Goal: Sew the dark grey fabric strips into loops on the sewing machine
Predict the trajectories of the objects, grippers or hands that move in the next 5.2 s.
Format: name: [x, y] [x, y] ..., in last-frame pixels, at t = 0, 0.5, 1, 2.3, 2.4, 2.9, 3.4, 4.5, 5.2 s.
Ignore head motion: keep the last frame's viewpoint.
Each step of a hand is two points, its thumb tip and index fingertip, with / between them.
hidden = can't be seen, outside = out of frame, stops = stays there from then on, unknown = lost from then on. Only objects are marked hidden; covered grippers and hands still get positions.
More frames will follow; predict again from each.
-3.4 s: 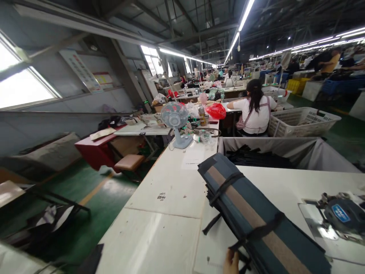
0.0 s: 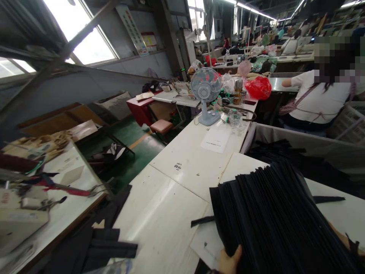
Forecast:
stack of dark fabric strips: [273, 225] [240, 213] [238, 208] [219, 202] stops
left hand: [239, 240]/[237, 240] [205, 210]/[200, 203] [203, 222]/[203, 202] [187, 206]/[191, 200] [189, 205]/[194, 204] [191, 203]/[195, 203] [193, 209]/[193, 204] [196, 203]/[199, 199] [198, 205]/[196, 201]

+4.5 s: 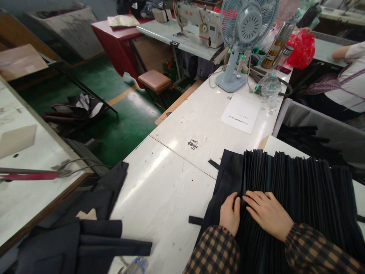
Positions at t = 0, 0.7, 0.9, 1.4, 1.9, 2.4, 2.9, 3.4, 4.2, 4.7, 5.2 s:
left hand: [237, 201]/[238, 194] [239, 203]/[232, 196] [242, 205]/[237, 201] [240, 203]/[242, 197] [236, 201]/[235, 195] [238, 202]/[239, 202] [243, 203]/[247, 209] [251, 209]/[253, 207] [249, 208]/[254, 211] [244, 206]/[247, 209] [244, 209]/[248, 206]
right hand: [249, 208]/[243, 199] [250, 208]/[244, 200] [250, 209]/[244, 200] [250, 209]/[243, 197] [248, 209]/[242, 196] [254, 212]/[250, 203] [255, 213]/[247, 197] [259, 214]/[251, 200] [261, 215]/[253, 204] stops

